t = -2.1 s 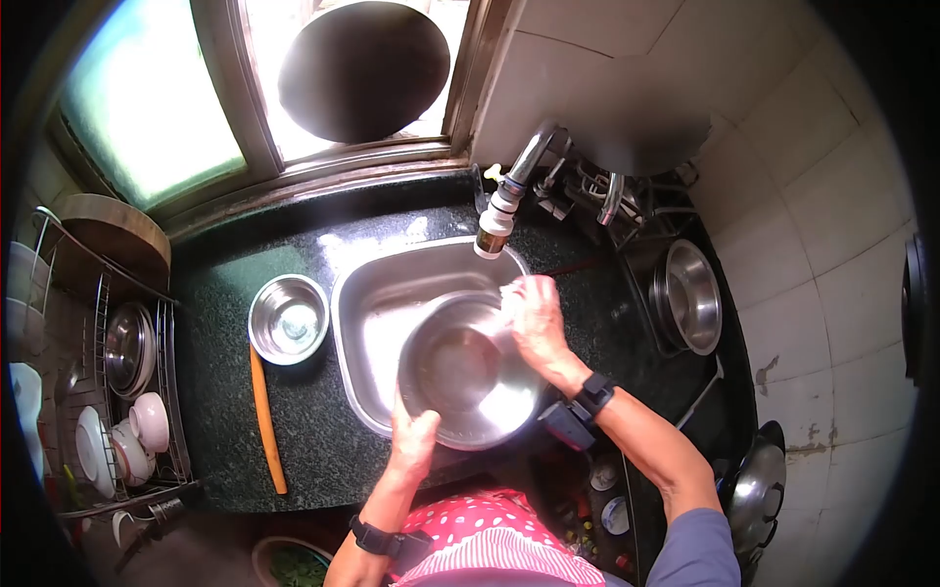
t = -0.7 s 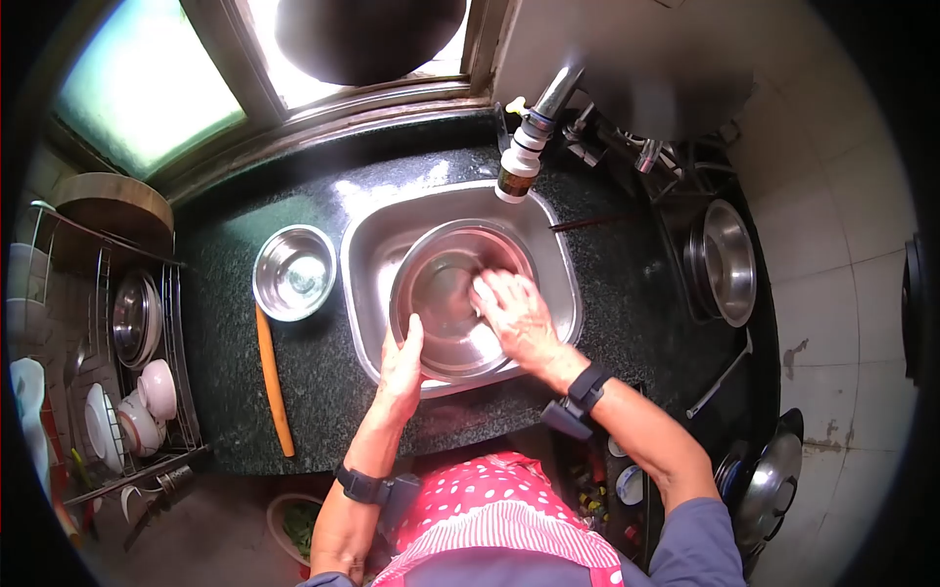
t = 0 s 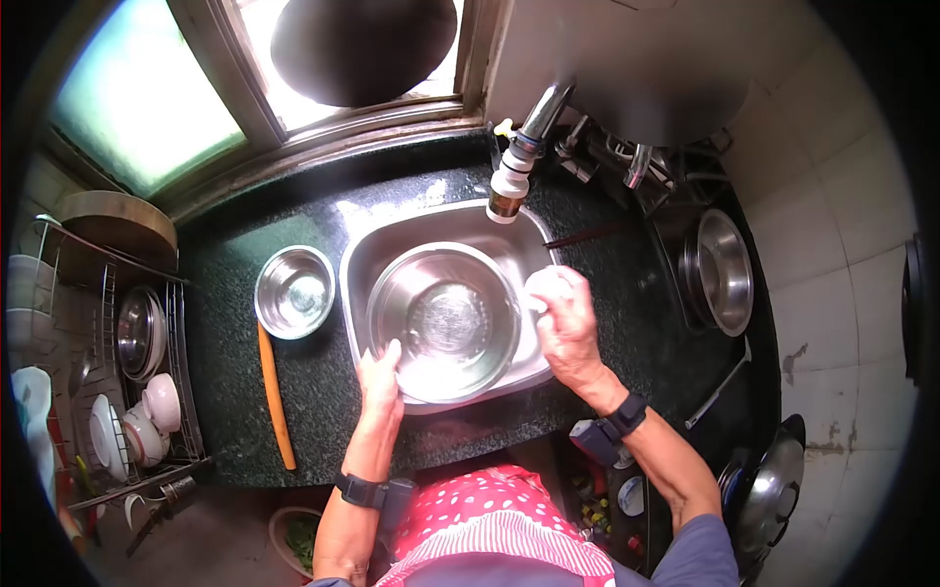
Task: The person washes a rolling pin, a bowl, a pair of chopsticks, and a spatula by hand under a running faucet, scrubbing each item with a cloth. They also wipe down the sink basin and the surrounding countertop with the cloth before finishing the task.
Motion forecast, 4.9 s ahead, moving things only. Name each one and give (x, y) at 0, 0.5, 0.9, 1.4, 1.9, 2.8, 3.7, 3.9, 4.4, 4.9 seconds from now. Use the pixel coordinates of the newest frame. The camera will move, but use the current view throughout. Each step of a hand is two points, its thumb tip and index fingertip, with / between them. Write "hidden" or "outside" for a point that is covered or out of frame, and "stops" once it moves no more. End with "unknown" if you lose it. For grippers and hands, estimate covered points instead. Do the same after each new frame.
large steel bowl: (444, 321) (462, 339) (405, 341) (428, 361) (472, 344) (448, 321) (461, 331) (461, 334) (486, 322) (475, 317)
white cloth: (542, 291) (466, 294) (484, 344) (496, 309) (511, 267) (523, 274) (563, 261) (519, 268) (549, 277) (478, 384)
left hand: (398, 340)/(395, 331) (465, 380)/(472, 383) (435, 367)/(459, 367) (460, 384)/(506, 387) (423, 333)/(439, 325) (371, 320)/(397, 297) (384, 328)/(412, 314) (373, 332)/(413, 313) (411, 309)/(433, 307) (441, 340)/(443, 321)
right hand: (551, 316)/(537, 293) (453, 335)/(445, 313) (481, 335)/(482, 317) (492, 290)/(481, 286) (505, 262)/(497, 259) (521, 276)/(513, 260) (565, 273)/(569, 249) (520, 272)/(520, 254) (535, 277)/(546, 266) (484, 400)/(482, 391)

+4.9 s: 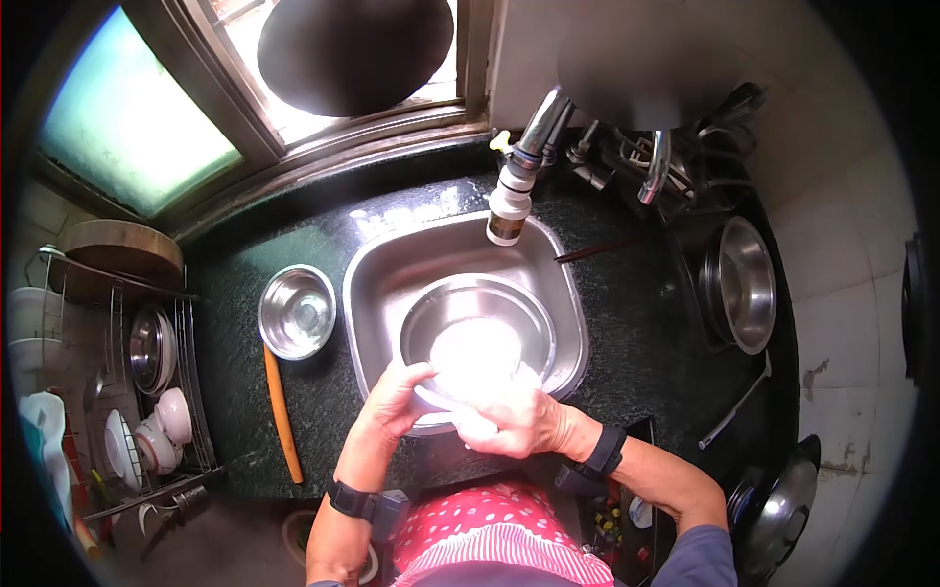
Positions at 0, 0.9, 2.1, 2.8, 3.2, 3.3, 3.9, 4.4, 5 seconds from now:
large steel bowl: (476, 343) (449, 347) (431, 357) (437, 357) (416, 363) (413, 370) (430, 362) (413, 396) (369, 441)
white cloth: (473, 418) (399, 367) (391, 404) (393, 378) (398, 435) (415, 437) (410, 450) (440, 409) (407, 396)
left hand: (438, 369)/(444, 346) (424, 401)/(419, 368) (398, 422)/(392, 376) (342, 394)/(393, 364) (303, 412)/(365, 368) (334, 404)/(371, 372) (374, 402)/(405, 383) (362, 426)/(369, 399) (323, 460)/(336, 444)
right hand: (480, 435)/(476, 427) (389, 377)/(385, 356) (397, 409)/(387, 399) (385, 377)/(389, 359) (412, 461)/(403, 445) (441, 462)/(425, 450) (415, 472)/(402, 458) (443, 429)/(440, 415) (400, 407)/(400, 394)

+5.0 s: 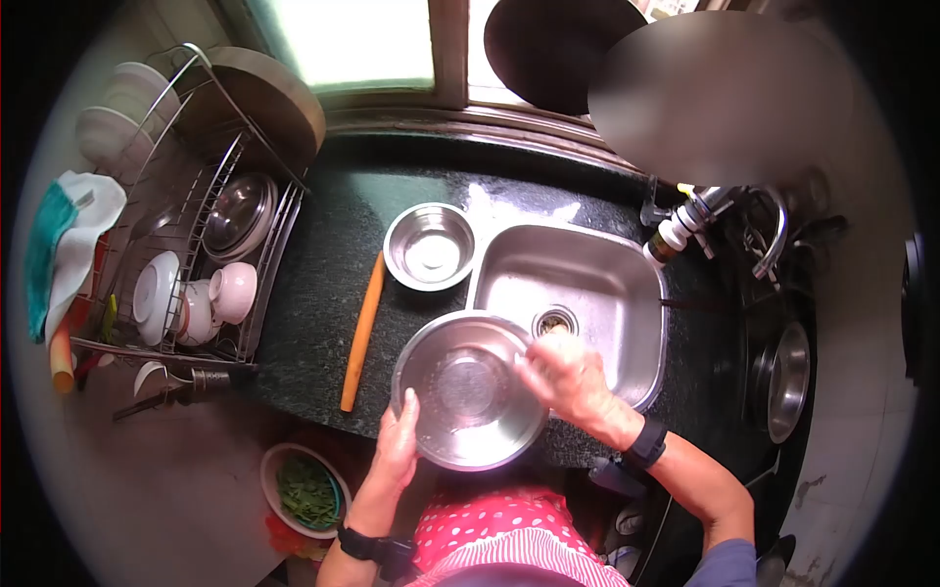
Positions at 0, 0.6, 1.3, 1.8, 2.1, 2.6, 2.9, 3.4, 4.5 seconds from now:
large steel bowl: (470, 390) (424, 380) (423, 368) stops
small steel bowl: (429, 247) (430, 248) (585, 350) (593, 382) (589, 350) (584, 361) (605, 357) (573, 359) (593, 334)
white cloth: (540, 357) (482, 263) (629, 410) (617, 337) (636, 343) (660, 349) (658, 363) (601, 364) (597, 353)
left hand: (411, 393)/(423, 384) (382, 397)/(381, 387) (564, 348)/(567, 338) (608, 393)/(613, 378) (574, 351)/(580, 337) (542, 343)/(566, 344) (563, 344)/(566, 343) (561, 338)/(560, 323) (573, 331)/(571, 318)
right hand: (529, 365)/(533, 353) (472, 278)/(466, 268) (635, 361)/(611, 375) (606, 350)/(614, 333) (638, 348)/(645, 334) (653, 346)/(659, 332) (642, 354)/(640, 334) (602, 391)/(595, 369) (585, 378)/(586, 361)

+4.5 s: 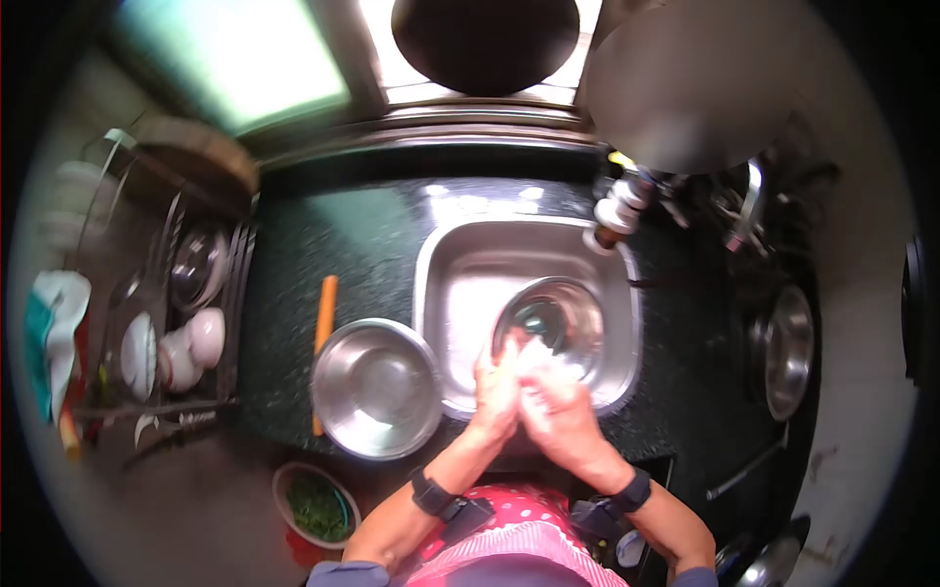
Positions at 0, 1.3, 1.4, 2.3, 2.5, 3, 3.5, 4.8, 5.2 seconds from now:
small steel bowl: (549, 332) (400, 266) stops
wooden rolling pin: (322, 343) (277, 330) (282, 312) (530, 387) (548, 370) (534, 408) (361, 403) (368, 410) (368, 410)
pair of dark chopsticks: (662, 285) (662, 285) (662, 285) (662, 285) (662, 285) (662, 285) (663, 285) (550, 330) (560, 357)
white cloth: (536, 364) (454, 286) (454, 272) (614, 315) (554, 405) (596, 323) (652, 290) (587, 315) (585, 309)
left hand: (513, 339)/(513, 323) (278, 381)/(263, 364) (291, 371)/(284, 356) (513, 426)/(529, 415) (555, 416)/(557, 394) (514, 488)/(514, 444) (353, 469)/(339, 448) (539, 376)/(546, 385) (543, 392)/(538, 410)
right hand: (525, 392)/(523, 374) (456, 264)/(459, 258) (459, 253)/(459, 242) (608, 308)/(616, 293) (540, 411)/(546, 385) (585, 319)/(595, 304) (657, 295)/(652, 284) (567, 318)/(578, 297) (570, 305)/(570, 301)

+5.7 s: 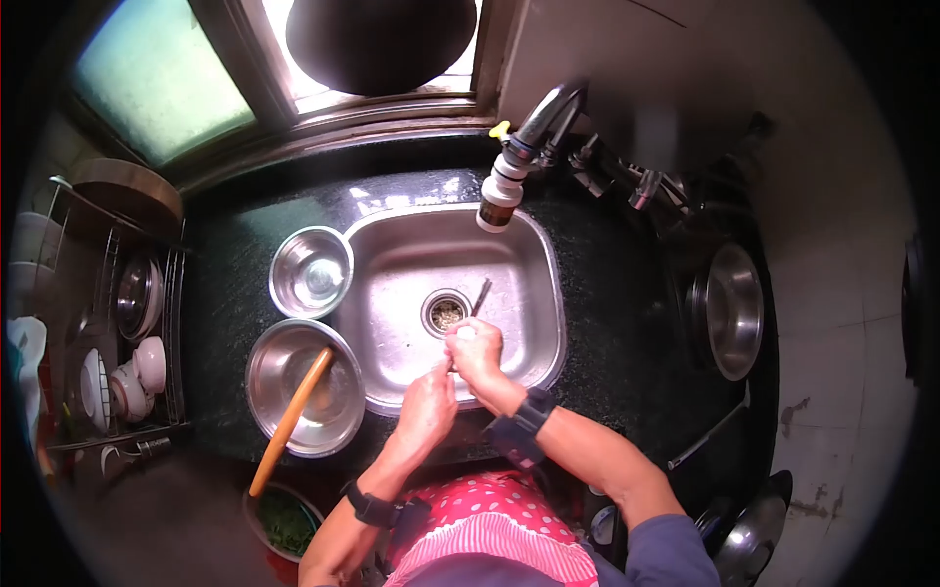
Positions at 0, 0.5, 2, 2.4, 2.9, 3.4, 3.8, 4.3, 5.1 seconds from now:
pair of dark chopsticks: (468, 326) (453, 326) (469, 357) (522, 301) (590, 331) (611, 337) (604, 340) stops
steel spatula: (712, 429) (712, 429) (712, 429) (725, 427) (716, 430) (701, 477) (624, 424) (476, 379) (431, 391)
white cloth: (467, 335) (476, 314) (622, 326) (714, 439) (700, 450) (680, 520) (651, 507) (496, 288) (521, 257)
left hand: (450, 375)/(452, 364) (441, 339)/(462, 338) (465, 380)/(461, 404) (523, 361)/(517, 329) (577, 377)/(581, 338) (607, 392)/(611, 362) (631, 406)/(638, 405) (485, 388)/(490, 371) (441, 406)/(429, 381)
right hand: (448, 333)/(446, 332) (461, 312)/(471, 299) (613, 318)/(616, 313) (707, 436)/(713, 432) (689, 446)/(697, 449) (683, 507)/(681, 491) (657, 509)/(614, 482) (481, 322)/(485, 292) (513, 269)/(521, 238)

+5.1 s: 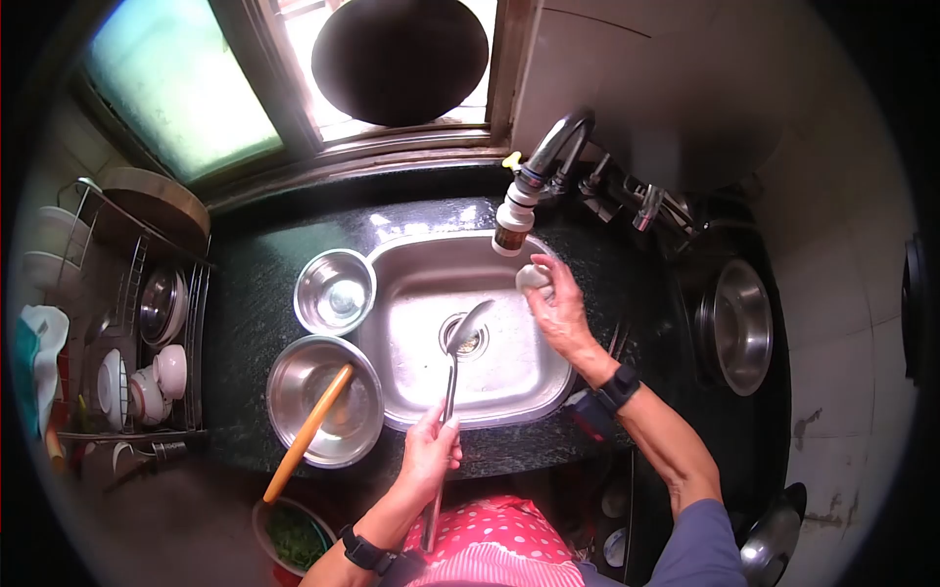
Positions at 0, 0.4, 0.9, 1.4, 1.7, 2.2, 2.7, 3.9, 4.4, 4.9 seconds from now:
pair of dark chopsticks: (617, 338) (617, 338) (617, 338) (617, 338) (617, 338) (617, 338) (617, 338) (541, 367) (495, 334) (475, 315)
steel spatula: (448, 406) (445, 410) (454, 394) (485, 377) (514, 351) (538, 378) (560, 377) (512, 361) (446, 353) (447, 330)
white cloth: (533, 279) (498, 310) (463, 381) (474, 407) (518, 424) (681, 418) (647, 391) (545, 359) (511, 339) (545, 270)
left hand: (456, 420)/(446, 398) (449, 443)/(438, 415) (472, 404)/(467, 374) (481, 374)/(496, 359) (485, 350)/(490, 340) (512, 365)/(511, 352) (547, 377)/(534, 361) (521, 366)/(504, 342) (470, 368)/(442, 352) (466, 333)/(450, 332)
right hand: (527, 290)/(533, 262) (493, 316)/(486, 303) (466, 397)/(452, 385) (472, 429)/(457, 408) (510, 445)/(505, 424) (674, 424)/(682, 411) (630, 400)/(647, 386) (537, 356)/(547, 352) (503, 348)/(509, 343) (539, 267)/(540, 227)

